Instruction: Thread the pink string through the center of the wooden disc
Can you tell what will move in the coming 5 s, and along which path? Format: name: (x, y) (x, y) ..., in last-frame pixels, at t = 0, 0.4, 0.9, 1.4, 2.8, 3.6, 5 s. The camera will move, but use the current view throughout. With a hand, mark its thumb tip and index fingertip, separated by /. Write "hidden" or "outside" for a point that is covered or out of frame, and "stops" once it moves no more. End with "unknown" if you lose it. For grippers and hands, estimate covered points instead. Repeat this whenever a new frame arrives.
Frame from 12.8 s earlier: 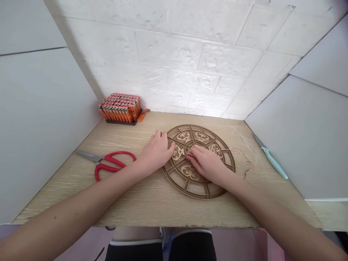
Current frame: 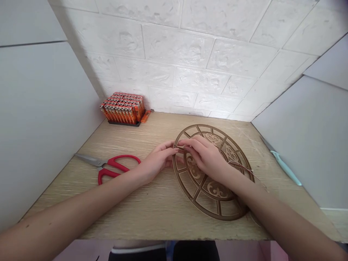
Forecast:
thin pink string: (240, 165) (240, 166) (241, 166) (243, 166) (243, 167) (246, 170) (249, 170)
right hand: (189, 149)/(180, 144) (188, 149)/(180, 148) (187, 151)/(183, 154) (186, 151)/(180, 147) (188, 149)/(186, 155) (185, 147)/(188, 151) (189, 145)/(192, 150)

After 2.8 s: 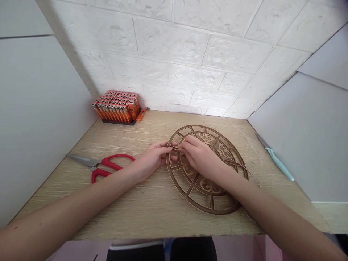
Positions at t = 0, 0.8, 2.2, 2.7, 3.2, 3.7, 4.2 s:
round carved wooden disc: (205, 160) (205, 161) (205, 161) (193, 157) (193, 151) (193, 155) (193, 155)
thin pink string: (237, 164) (240, 167) (243, 167) (244, 197) (240, 191) (241, 165) (239, 164)
left hand: (175, 150)/(178, 145) (175, 150)/(179, 145) (174, 150)/(178, 146) (172, 145)/(169, 141) (173, 146)/(165, 143) (175, 147)/(167, 142) (174, 147)/(164, 144)
right hand: (183, 147)/(181, 153) (181, 146)/(183, 150) (185, 143)/(188, 148) (189, 144)/(193, 150) (196, 135)/(200, 143) (185, 145)/(189, 147) (184, 147)/(188, 149)

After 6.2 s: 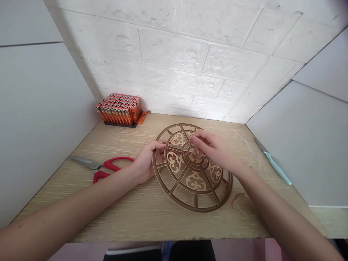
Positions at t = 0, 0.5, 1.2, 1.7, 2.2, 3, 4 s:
thin pink string: (239, 194) (239, 193) (241, 169) (242, 191) (244, 176) (241, 197) (241, 197)
right hand: (193, 138)/(194, 146) (195, 135)/(198, 145) (215, 156)/(210, 153) (192, 160)/(201, 158) (195, 154)/(199, 161) (189, 161)/(195, 164) (188, 162)/(194, 165)

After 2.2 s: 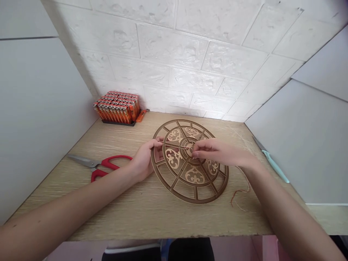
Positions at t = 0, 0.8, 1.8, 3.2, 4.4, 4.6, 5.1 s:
thin pink string: (243, 174) (240, 195) stops
right hand: (194, 153)/(197, 159) (188, 159)/(194, 163) (187, 160)/(193, 164) (200, 149)/(206, 161) (194, 160)/(193, 164) (194, 161)/(196, 165) (194, 160)/(198, 165)

